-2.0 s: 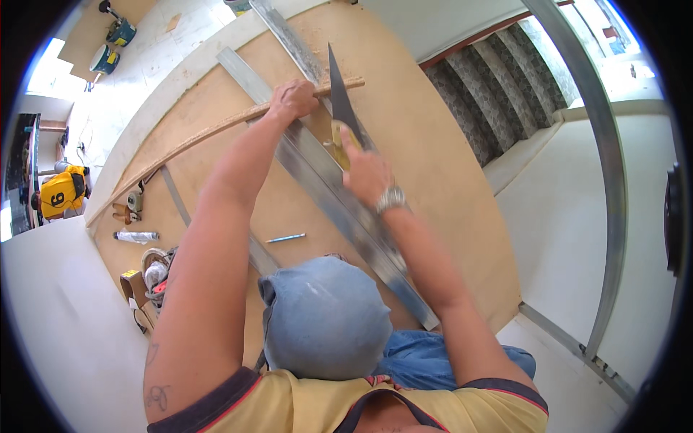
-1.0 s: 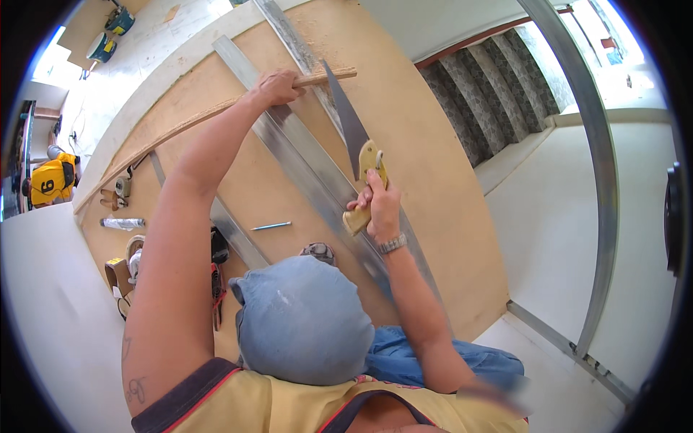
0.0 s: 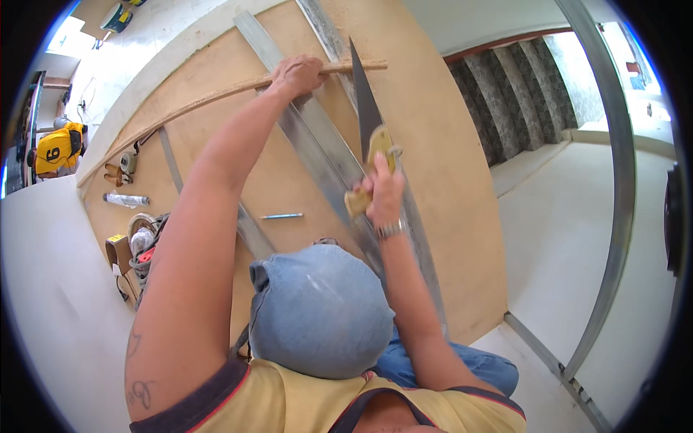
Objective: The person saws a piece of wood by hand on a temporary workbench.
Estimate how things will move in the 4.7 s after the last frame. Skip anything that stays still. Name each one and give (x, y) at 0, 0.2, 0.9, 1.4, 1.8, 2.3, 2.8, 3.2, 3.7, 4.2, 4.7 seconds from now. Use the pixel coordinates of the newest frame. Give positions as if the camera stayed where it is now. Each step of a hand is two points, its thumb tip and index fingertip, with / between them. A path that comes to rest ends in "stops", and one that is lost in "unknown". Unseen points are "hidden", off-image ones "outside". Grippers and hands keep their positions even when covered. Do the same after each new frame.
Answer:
hand saw with yellow handle: (371, 126) (375, 95) (372, 99) (371, 96) (372, 99) (369, 125) (373, 115) (366, 97) (368, 120) (373, 96) (368, 148)
right hand: (380, 145)/(377, 155) (378, 120)/(375, 131) (377, 128)/(375, 138) (375, 122)/(374, 132) (379, 127)/(377, 137) (380, 153)/(376, 158) (379, 139)/(377, 148) (375, 126)/(374, 136) (374, 140)/(373, 148) (382, 121)/(380, 130) (373, 204)/(377, 161)

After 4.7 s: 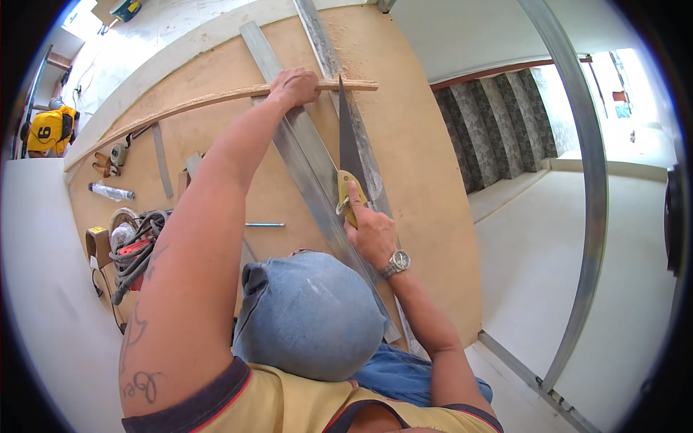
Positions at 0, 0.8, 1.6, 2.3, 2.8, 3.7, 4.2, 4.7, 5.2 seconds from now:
hand saw with yellow handle: (350, 162) (356, 122) (443, 183) (424, 226) (426, 232) stops
long thin wooden strip: (202, 102) (209, 99) (215, 111) (254, 177) stops
short rectangular metal tube: (247, 253) (247, 253) (247, 253) (247, 253) (247, 253) (219, 266) (400, 193) (396, 208) (398, 208)
left hand: (315, 90)/(307, 88) (315, 91)/(307, 89) (315, 112)/(319, 101) (308, 179)/(303, 165) (245, 311)/(235, 300) (205, 274)/(209, 237) (401, 161)/(380, 161) (476, 160)/(449, 133) (489, 171)/(462, 125)
right hand: (351, 218)/(356, 177) (345, 189)/(353, 146) (419, 216)/(438, 186) (439, 226)/(438, 219) (470, 211)/(470, 205) (455, 208)/(454, 203) (380, 210)/(384, 181) (379, 168)/(390, 155) (382, 174)/(390, 153)

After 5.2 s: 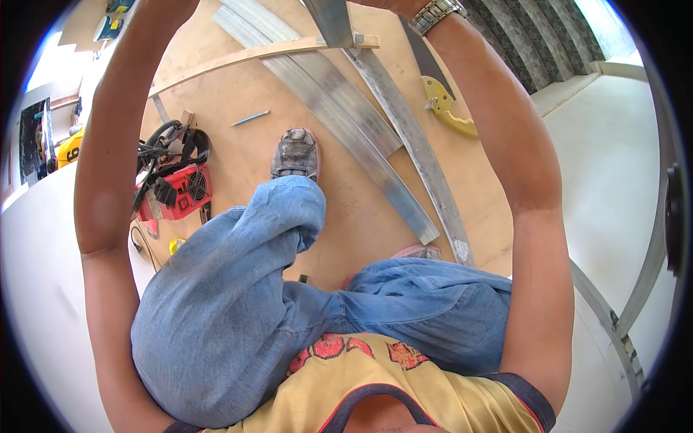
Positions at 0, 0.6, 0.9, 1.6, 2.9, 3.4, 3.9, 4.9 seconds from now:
hand saw with yellow handle: (433, 78) (433, 78) (433, 78) (433, 78) (429, 69) (430, 72) (439, 74) (393, 47)
short rectangular metal tube: (330, 18) (337, 15) (336, 13) outside outside outside outside outside
right hand: outside outside (308, 0)/outside (311, 8)/outside (430, 108)/(445, 79) (431, 110)/(450, 79) (429, 103)/(449, 88) (392, 59)/(375, 55)

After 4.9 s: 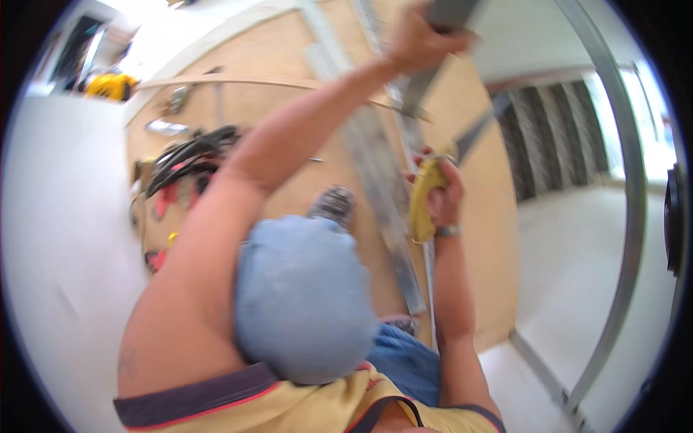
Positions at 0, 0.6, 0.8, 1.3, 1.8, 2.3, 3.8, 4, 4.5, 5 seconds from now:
hand saw with yellow handle: (452, 157) (434, 160) (444, 153) (437, 144) (438, 153) (501, 270) hidden hidden hidden hidden
long thin wooden strip: (265, 80) (265, 80) (265, 80) (265, 80) (265, 80) (265, 80) (265, 80) (265, 80) (279, 84) (344, 31)
short rectangular metal tube: (429, 60) (424, 69) (436, 72) (429, 74) (429, 73) (380, 15) (453, 60) (454, 63) (457, 67) (579, 219)
left hand: (478, 44)/(464, 37) (466, 40)/(448, 44) (473, 37)/(453, 44) (470, 36)/(451, 44) (462, 36)/(442, 42) outside/(398, 5) (433, 98)/(428, 85) (422, 99)/(421, 86) (264, 79)/(256, 86) (352, 20)/(350, 26)
right hand: (443, 162)/(431, 153) (412, 178)/(433, 149) (420, 170)/(439, 143) (420, 155)/(436, 128) (416, 160)/(424, 151) (483, 287)/(500, 268) (532, 296)/(535, 287) (474, 133)/(500, 89) (415, 64)/(433, 56) (594, 219)/(599, 211)

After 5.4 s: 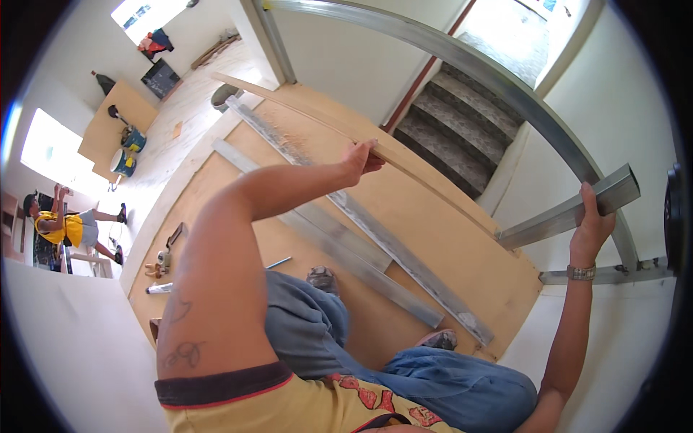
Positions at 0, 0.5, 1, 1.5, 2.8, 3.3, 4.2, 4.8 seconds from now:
long thin wooden strip: (366, 144) (394, 161) (411, 165) (418, 170) (431, 167) (430, 165) (428, 159) (385, 160)
short rectangular metal tube: (568, 213) (570, 236) (573, 248) (577, 268) (580, 268) (580, 265) (580, 249) (579, 271)
left hand: (381, 139)/(383, 147) (400, 154)/(404, 162) (427, 168)/(430, 174) (443, 175)/(447, 186) (428, 181)/(441, 169) (430, 172)/(437, 166) (434, 176)/(446, 166) (216, 238)/(216, 235)
right hand: (591, 187)/(595, 184) (577, 222)/(583, 221) (585, 248)/(591, 244) (592, 260)/(601, 257) (597, 255)/(598, 263) (597, 251)/(597, 263) (600, 240)/(600, 252) (600, 247)/(602, 262)

